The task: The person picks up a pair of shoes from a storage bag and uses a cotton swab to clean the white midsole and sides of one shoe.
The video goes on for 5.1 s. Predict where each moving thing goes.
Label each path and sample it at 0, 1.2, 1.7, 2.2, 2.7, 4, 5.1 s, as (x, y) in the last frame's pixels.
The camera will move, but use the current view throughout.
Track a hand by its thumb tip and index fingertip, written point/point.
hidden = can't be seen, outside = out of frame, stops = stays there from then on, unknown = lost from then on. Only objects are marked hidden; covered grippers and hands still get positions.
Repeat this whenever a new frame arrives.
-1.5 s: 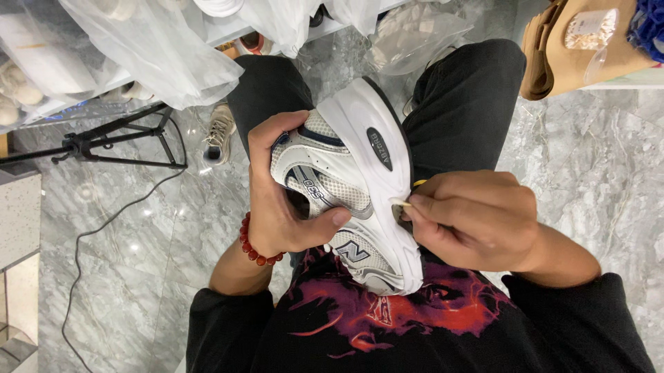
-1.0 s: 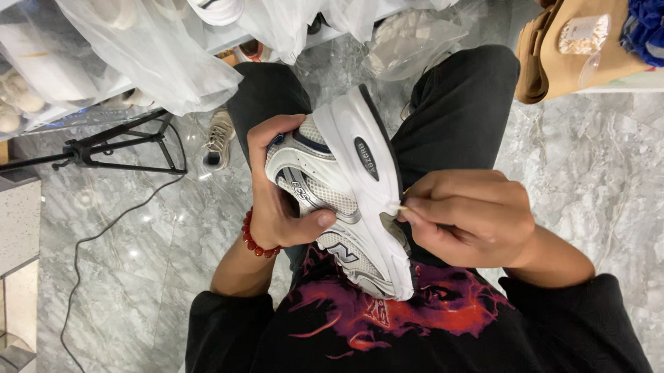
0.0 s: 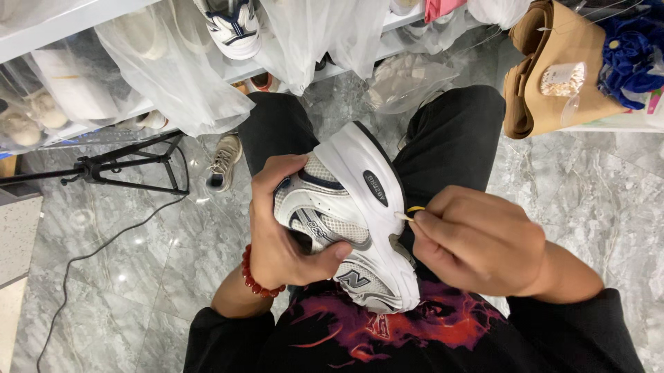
cotton swab: (410, 219) (443, 235) (442, 228) (444, 227) (445, 222) (401, 220) (404, 229)
right hand: (411, 221)/(423, 215) (415, 217)/(416, 204) (414, 213)/(416, 200) (411, 207)/(418, 197) (414, 203)/(421, 195) (400, 214)/(412, 210) (401, 234)/(417, 226)

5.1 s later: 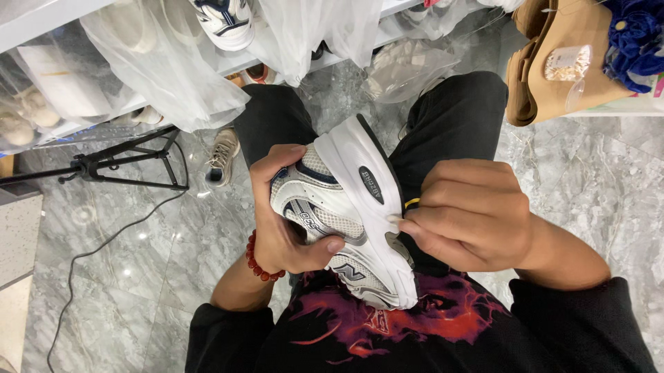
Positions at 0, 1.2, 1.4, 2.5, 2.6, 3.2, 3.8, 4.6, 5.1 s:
white New Balance sneaker: (345, 212) (348, 211) (345, 213) (345, 209) (346, 205) (350, 216) (347, 192) (311, 188) (302, 191)
cotton swab: (398, 220) (395, 222) (391, 223) (394, 206) (390, 204) (382, 209) (460, 198) (413, 221) (406, 229)
left hand: (340, 238)/(295, 151) (349, 248)/(291, 167) (347, 247)/(287, 166) (345, 228)/(295, 155) (343, 227)/(293, 152) (354, 246)/(301, 162) (339, 195)/(281, 126) (302, 170)/(258, 133) (308, 199)/(235, 141)
right hand: (396, 225)/(412, 217) (396, 228)/(415, 230) (391, 227)/(411, 230) (394, 208)/(421, 221) (394, 210)/(422, 219) (383, 215)/(413, 227) (440, 196)/(453, 199) (402, 220)/(408, 220) (395, 232)/(397, 228)

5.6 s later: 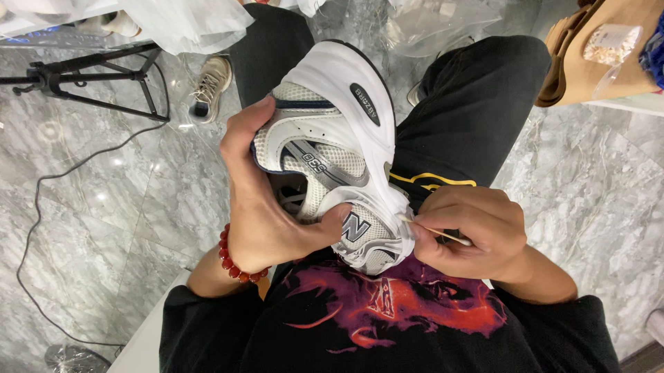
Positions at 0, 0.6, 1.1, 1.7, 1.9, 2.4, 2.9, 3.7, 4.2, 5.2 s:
cotton swab: (436, 231) (397, 211) (398, 216) (403, 222) (402, 215) (432, 239) (408, 229) (405, 228) (399, 219) (403, 212)
left hand: (344, 202)/(265, 113) (353, 199)/(273, 113) (345, 196)/(267, 115) (341, 201)/(268, 124) (340, 202)/(271, 123) (325, 197)/(254, 116) (343, 201)/(250, 125) (335, 200)/(250, 129) (338, 197)/(252, 130) (347, 198)/(255, 134)
right hand: (409, 220)/(421, 217) (395, 213)/(411, 215) (392, 217)/(407, 217) (397, 224)/(411, 220) (400, 220)/(413, 218) (426, 234)/(444, 242) (408, 225)/(422, 229) (401, 224)/(413, 228) (397, 218)/(410, 226) (397, 212)/(411, 222)

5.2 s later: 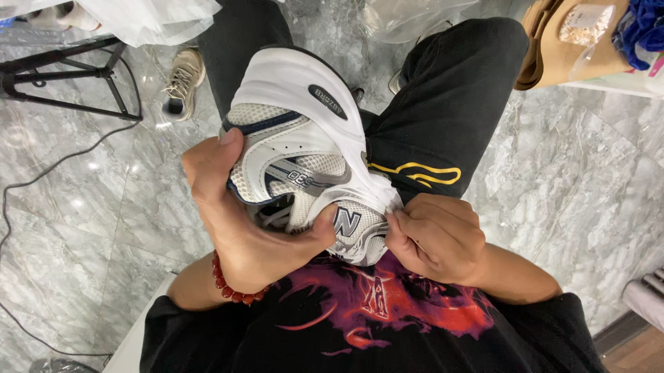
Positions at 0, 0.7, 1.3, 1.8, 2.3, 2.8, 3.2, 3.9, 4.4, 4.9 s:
cotton swab: (391, 211) (393, 215) (387, 204) (396, 215) (390, 206) (396, 215) (387, 208) (382, 208) (385, 209) (423, 203)
right hand: (385, 211)/(399, 221) (388, 213)/(402, 223) (384, 206)/(399, 215) (390, 210)/(405, 221) (388, 207)/(398, 216) (391, 211)/(403, 220) (385, 207)/(397, 216) (382, 210)/(398, 220) (385, 211)/(402, 222) (422, 198)/(431, 215)

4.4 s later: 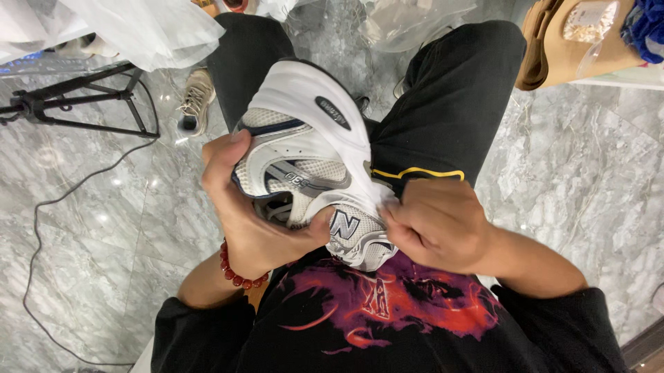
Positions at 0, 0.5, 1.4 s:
cotton swab: (382, 207) (421, 202) (388, 217)
left hand: (327, 203)/(239, 143) (324, 205)/(228, 140) (334, 211)/(225, 154)
right hand: (382, 209)/(398, 220) (419, 197)/(430, 214) (389, 215)/(397, 221)

